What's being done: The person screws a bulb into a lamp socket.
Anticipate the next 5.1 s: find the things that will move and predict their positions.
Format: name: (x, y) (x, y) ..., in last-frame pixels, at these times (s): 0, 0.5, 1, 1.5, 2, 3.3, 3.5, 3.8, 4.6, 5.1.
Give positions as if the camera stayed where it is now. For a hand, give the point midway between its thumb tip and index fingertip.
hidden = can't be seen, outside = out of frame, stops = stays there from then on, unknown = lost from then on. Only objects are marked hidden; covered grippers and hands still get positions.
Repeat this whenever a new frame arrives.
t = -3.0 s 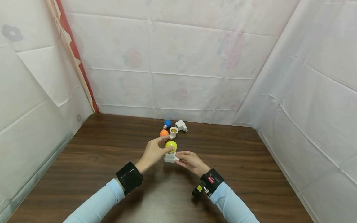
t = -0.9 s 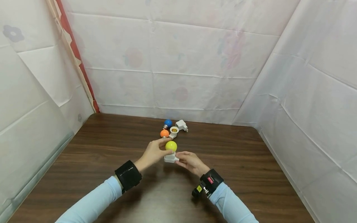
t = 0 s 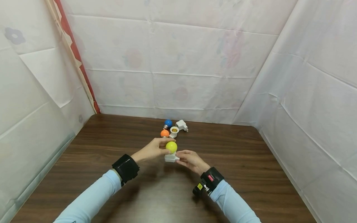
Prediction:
white square lamp socket: (171, 158) (172, 154) (173, 151) (173, 152) (173, 154) stops
yellow light bulb: (171, 147) (173, 144) (174, 141) (174, 141) (174, 143) stops
left hand: (168, 146) (170, 143) (171, 139) (171, 140) (172, 142) (170, 142) stops

